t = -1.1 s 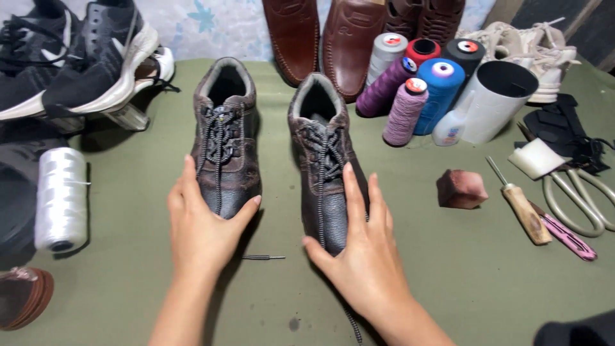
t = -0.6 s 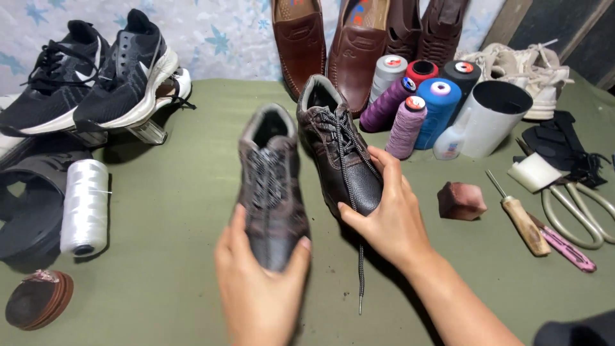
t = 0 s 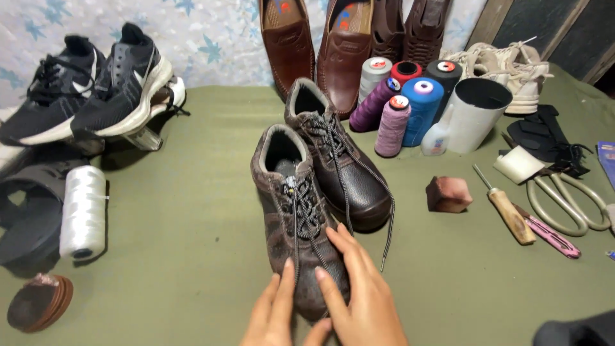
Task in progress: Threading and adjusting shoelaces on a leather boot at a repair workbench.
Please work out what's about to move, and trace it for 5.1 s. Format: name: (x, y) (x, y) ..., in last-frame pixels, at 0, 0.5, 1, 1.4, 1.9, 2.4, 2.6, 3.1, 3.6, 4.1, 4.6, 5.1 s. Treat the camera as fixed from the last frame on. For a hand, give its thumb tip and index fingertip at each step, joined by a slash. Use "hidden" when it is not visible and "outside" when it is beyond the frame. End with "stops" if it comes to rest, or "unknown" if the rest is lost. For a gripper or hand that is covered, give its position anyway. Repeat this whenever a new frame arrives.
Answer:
black and white speckled shoelace: (303, 211) (315, 240) (306, 220) (298, 206) (294, 224) (298, 226) (299, 227) (304, 225) (280, 213) (272, 149) (287, 155) (275, 166)
right hand: (321, 274)/(328, 232) (349, 268)/(350, 270) (354, 264)/(344, 255) (301, 206)/(295, 178) (303, 315)/(288, 304) (301, 193)/(294, 176) (305, 193)/(310, 177) (314, 189)/(319, 187) (315, 195)/(317, 184) (317, 196)/(317, 188) (316, 196)/(317, 186) (296, 211)/(315, 168)

